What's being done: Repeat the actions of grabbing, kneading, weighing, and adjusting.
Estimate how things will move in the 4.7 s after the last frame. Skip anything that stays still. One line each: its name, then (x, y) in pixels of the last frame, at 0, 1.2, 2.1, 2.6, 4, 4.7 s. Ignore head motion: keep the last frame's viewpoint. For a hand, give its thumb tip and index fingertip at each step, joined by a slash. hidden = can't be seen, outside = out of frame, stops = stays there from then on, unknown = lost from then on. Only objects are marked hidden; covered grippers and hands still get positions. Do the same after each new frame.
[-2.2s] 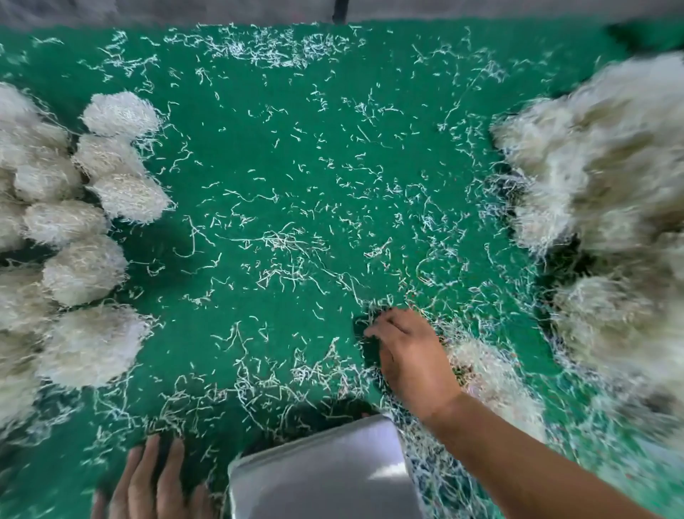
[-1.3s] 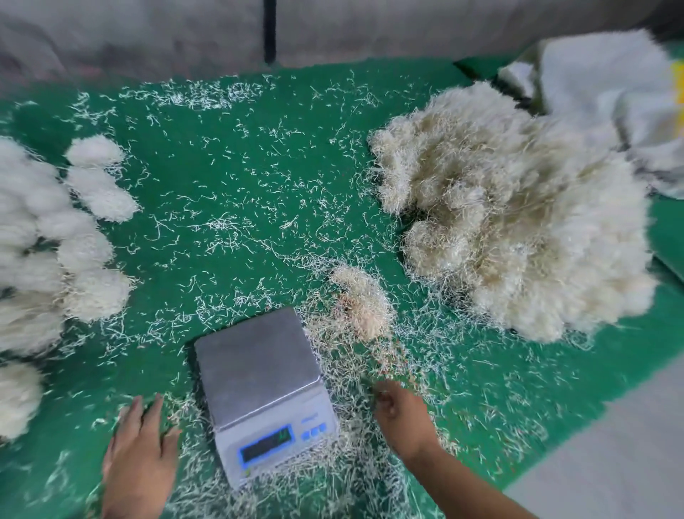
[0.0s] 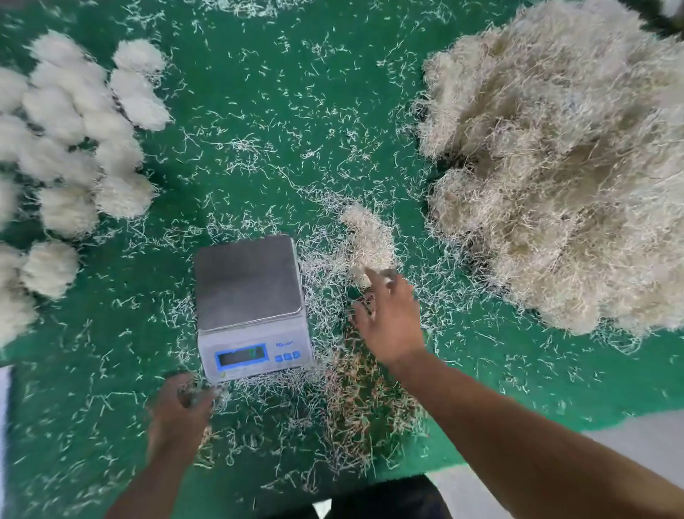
handful of white shredded paper: (369, 244) (363, 371) (369, 347) (348, 362) (439, 286) (453, 289)
left hand: (213, 395)/(195, 377) (349, 412)/(363, 415) (331, 360)/(314, 364) (333, 348)/(358, 356) (518, 337)/(547, 201) (499, 149)/(507, 260)
right hand: (356, 303)/(371, 265) (390, 371)/(371, 372) (396, 347)/(388, 319) (357, 364)/(333, 375) (434, 343)/(428, 342) (493, 277)/(417, 292)

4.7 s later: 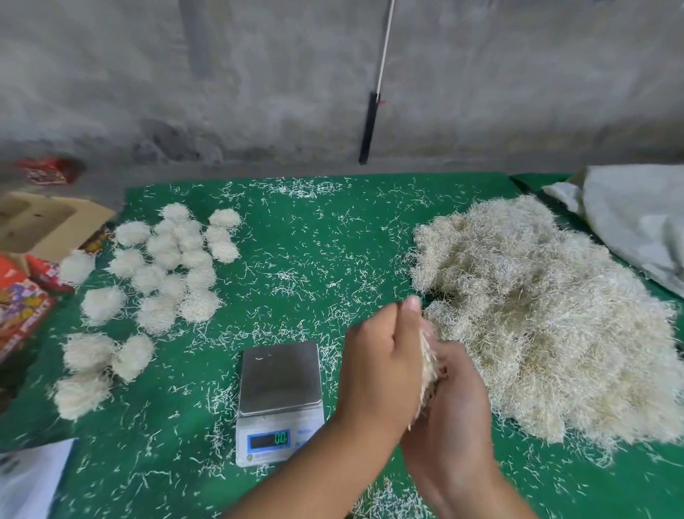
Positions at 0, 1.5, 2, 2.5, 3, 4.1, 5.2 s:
handful of white shredded paper: (425, 369) (383, 375) (380, 405) (378, 423) hidden (280, 371) (280, 371)
left hand: (410, 297)/(425, 333) (385, 339)/(370, 381) (367, 372)/(379, 385) (370, 402)/(366, 394) unknown
right hand: (416, 335)/(391, 335) (402, 357)/(354, 387) (390, 374)/(347, 386) (385, 373)/(376, 391) unknown

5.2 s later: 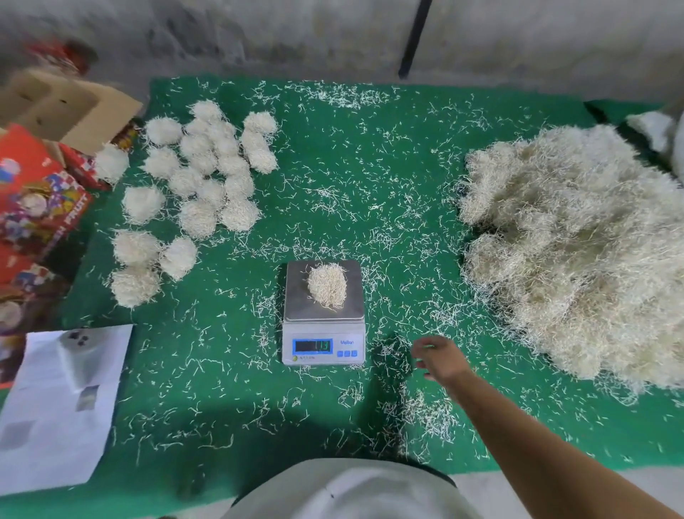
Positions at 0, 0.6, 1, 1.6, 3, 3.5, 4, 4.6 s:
handful of white shredded paper: (328, 286) hidden hidden hidden (328, 320) (417, 349) (419, 341) (330, 272)
small tuft of white shredded paper: hidden hidden hidden hidden (499, 303) (482, 313) stops

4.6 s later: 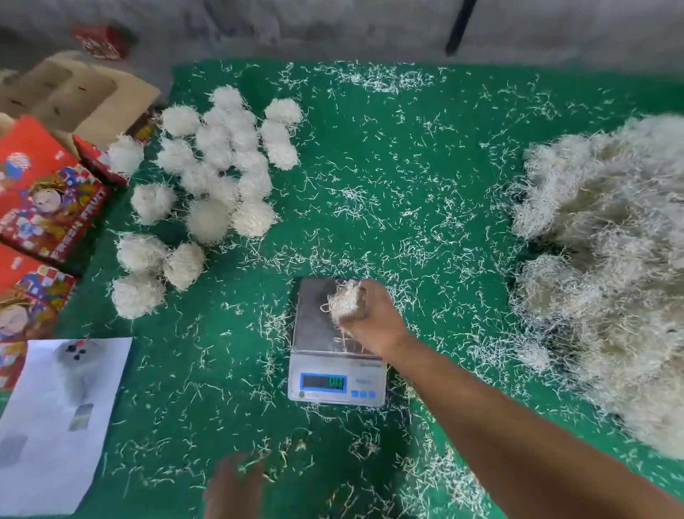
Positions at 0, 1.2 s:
handful of white shredded paper: (346, 304) (334, 315)
left hand: (242, 454)/(253, 430) (264, 424)/(254, 392)
right hand: (345, 327)/(353, 297) (382, 338)/(381, 331)

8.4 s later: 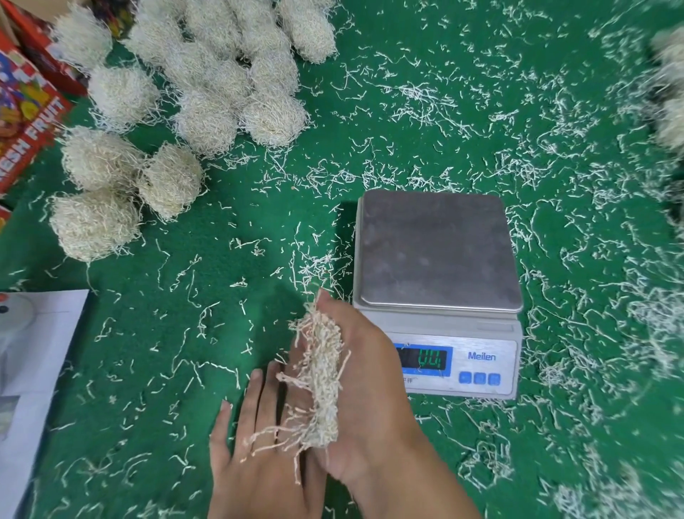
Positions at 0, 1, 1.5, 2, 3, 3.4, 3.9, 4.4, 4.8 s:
handful of white shredded paper: (318, 380) (529, 286) hidden hidden hidden hidden hidden hidden hidden
left hand: (307, 447)/(323, 411) (302, 383)/(276, 419) unknown
right hand: (312, 288)/(307, 318) (539, 143)/(445, 171) unknown

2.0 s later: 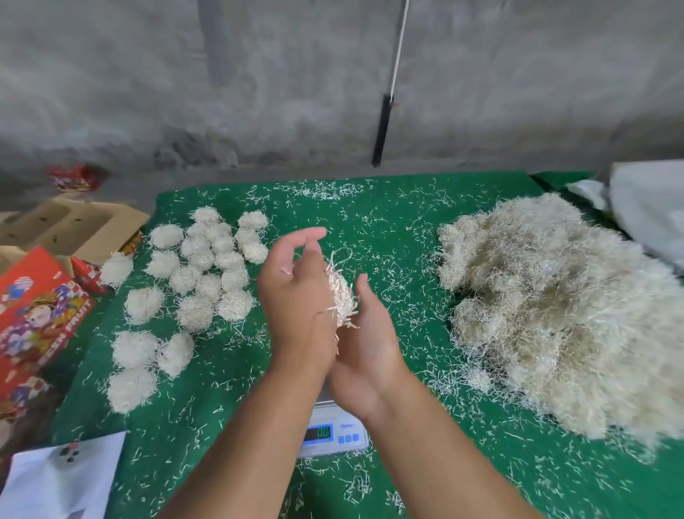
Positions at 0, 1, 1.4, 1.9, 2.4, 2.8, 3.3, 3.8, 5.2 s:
handful of white shredded paper: (338, 297) (438, 226) (424, 210) (385, 244) (357, 266) (406, 329) (307, 418) hidden (319, 366)
left hand: (311, 250)/(324, 233) (485, 244)/(461, 193) (444, 190)/(435, 187) (370, 199)/(364, 239) (354, 261)/(343, 265) (396, 306)/(413, 306) (297, 378)/(306, 387) unknown
right hand: (362, 275)/(296, 284) (413, 186)/(413, 187) unknown

